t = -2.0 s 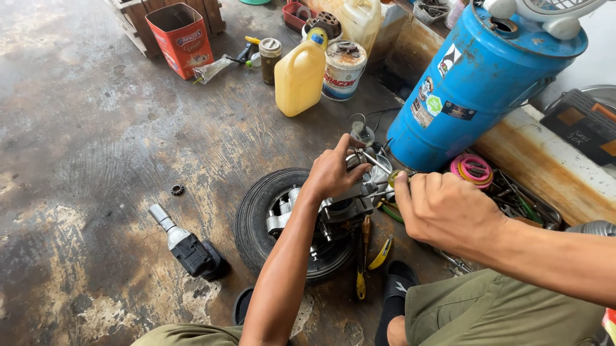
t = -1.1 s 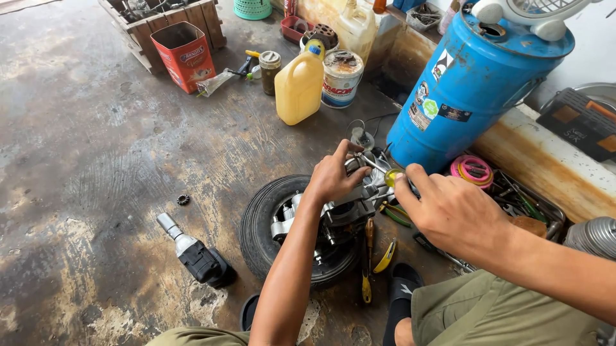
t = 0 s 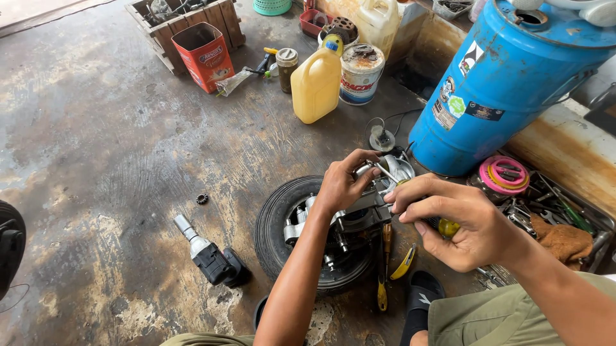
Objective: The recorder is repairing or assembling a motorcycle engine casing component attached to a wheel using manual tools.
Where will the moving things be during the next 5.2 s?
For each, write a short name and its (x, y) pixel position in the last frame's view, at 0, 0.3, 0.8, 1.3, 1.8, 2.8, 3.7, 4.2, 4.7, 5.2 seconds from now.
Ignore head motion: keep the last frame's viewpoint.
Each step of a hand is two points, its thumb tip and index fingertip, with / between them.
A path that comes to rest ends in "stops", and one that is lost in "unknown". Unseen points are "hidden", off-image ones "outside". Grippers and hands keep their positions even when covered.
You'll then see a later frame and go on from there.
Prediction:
yellow and black screwdriver: (420, 200) (418, 198) (413, 197) (414, 194) (418, 197) (414, 198) (414, 197) (409, 193) (408, 197) (422, 192)
left hand: (379, 172)/(376, 160) (379, 172)/(378, 157) (379, 175)/(373, 152) (379, 172)/(376, 161) (355, 154)/(354, 159) (346, 149)/(348, 159) (381, 193)/(364, 147) (379, 184)/(360, 141) (381, 186)/(370, 142) (384, 186)/(381, 157)
right hand: (421, 228)/(408, 223) (421, 226)/(401, 218) (417, 232)/(406, 228) (414, 224)/(417, 229) (418, 226)/(422, 231) (415, 227)/(420, 233) (419, 226)/(424, 233) (427, 219)/(432, 234) (425, 213)/(424, 232) (439, 221)/(428, 204)

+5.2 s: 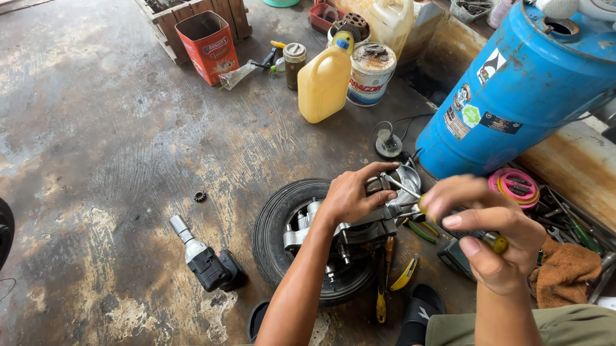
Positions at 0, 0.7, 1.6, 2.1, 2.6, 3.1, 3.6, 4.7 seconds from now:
yellow and black screwdriver: (445, 213) (416, 221) (424, 221) (432, 216) (436, 223) (423, 215) (430, 221) (429, 215)
left hand: (395, 196)/(394, 165) (391, 197)/(394, 167) (394, 192)/(393, 169) (388, 185)/(390, 165) (389, 187)/(391, 165) (390, 194)/(391, 167) stops
right hand: (462, 247)/(451, 228) (428, 264)/(433, 259) (459, 257)/(464, 248) (448, 249)/(434, 238) (431, 247)/(417, 226) (438, 237)/(439, 229) (463, 243)/(462, 219) (463, 231)/(462, 225)

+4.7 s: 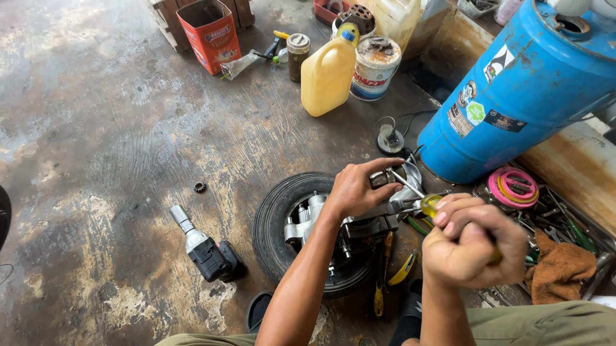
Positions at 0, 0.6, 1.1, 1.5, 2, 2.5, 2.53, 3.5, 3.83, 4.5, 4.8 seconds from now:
left hand: (398, 189)/(399, 163) (397, 182)/(391, 170) (401, 186)/(380, 140) (399, 186)/(378, 135) (401, 185)/(389, 165) (402, 188)/(378, 148) (402, 188)/(378, 148) (398, 190)/(384, 148) (395, 191)/(384, 151) (397, 184)/(389, 167) (396, 185)/(388, 169)
right hand: (473, 227)/(474, 221) (454, 238)/(472, 212) (460, 229)/(452, 216) (492, 234)/(465, 221) (476, 243)/(456, 213) (461, 241)/(460, 230) (464, 241)/(461, 231) (464, 241)/(467, 228) (482, 244)/(485, 237) (472, 249)/(472, 240) (474, 246)/(471, 235)

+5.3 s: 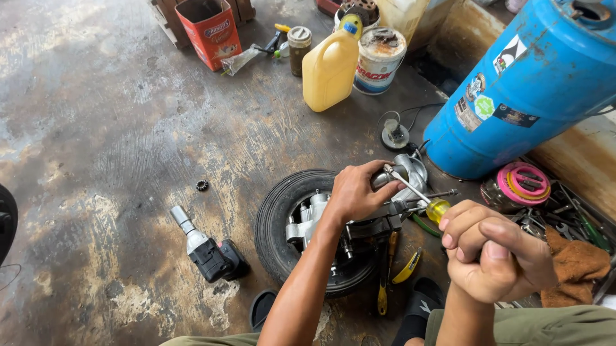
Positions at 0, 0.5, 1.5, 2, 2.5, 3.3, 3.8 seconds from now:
rubber sleeve with metal hose clamp: (382, 178) (381, 174) (397, 176) (399, 176) (394, 176) stops
left hand: (401, 185)/(389, 169) (394, 183)/(386, 167) (390, 168)/(383, 177) (399, 182)/(390, 168) (400, 189)/(387, 167) (380, 178)/(381, 172) (382, 182)/(376, 177)
right hand: (496, 244)/(493, 232) (474, 235)/(473, 227) (403, 186)/(405, 185) (404, 187)/(405, 180) (403, 187)/(403, 184) (408, 191)/(404, 183) (406, 194)/(404, 184)

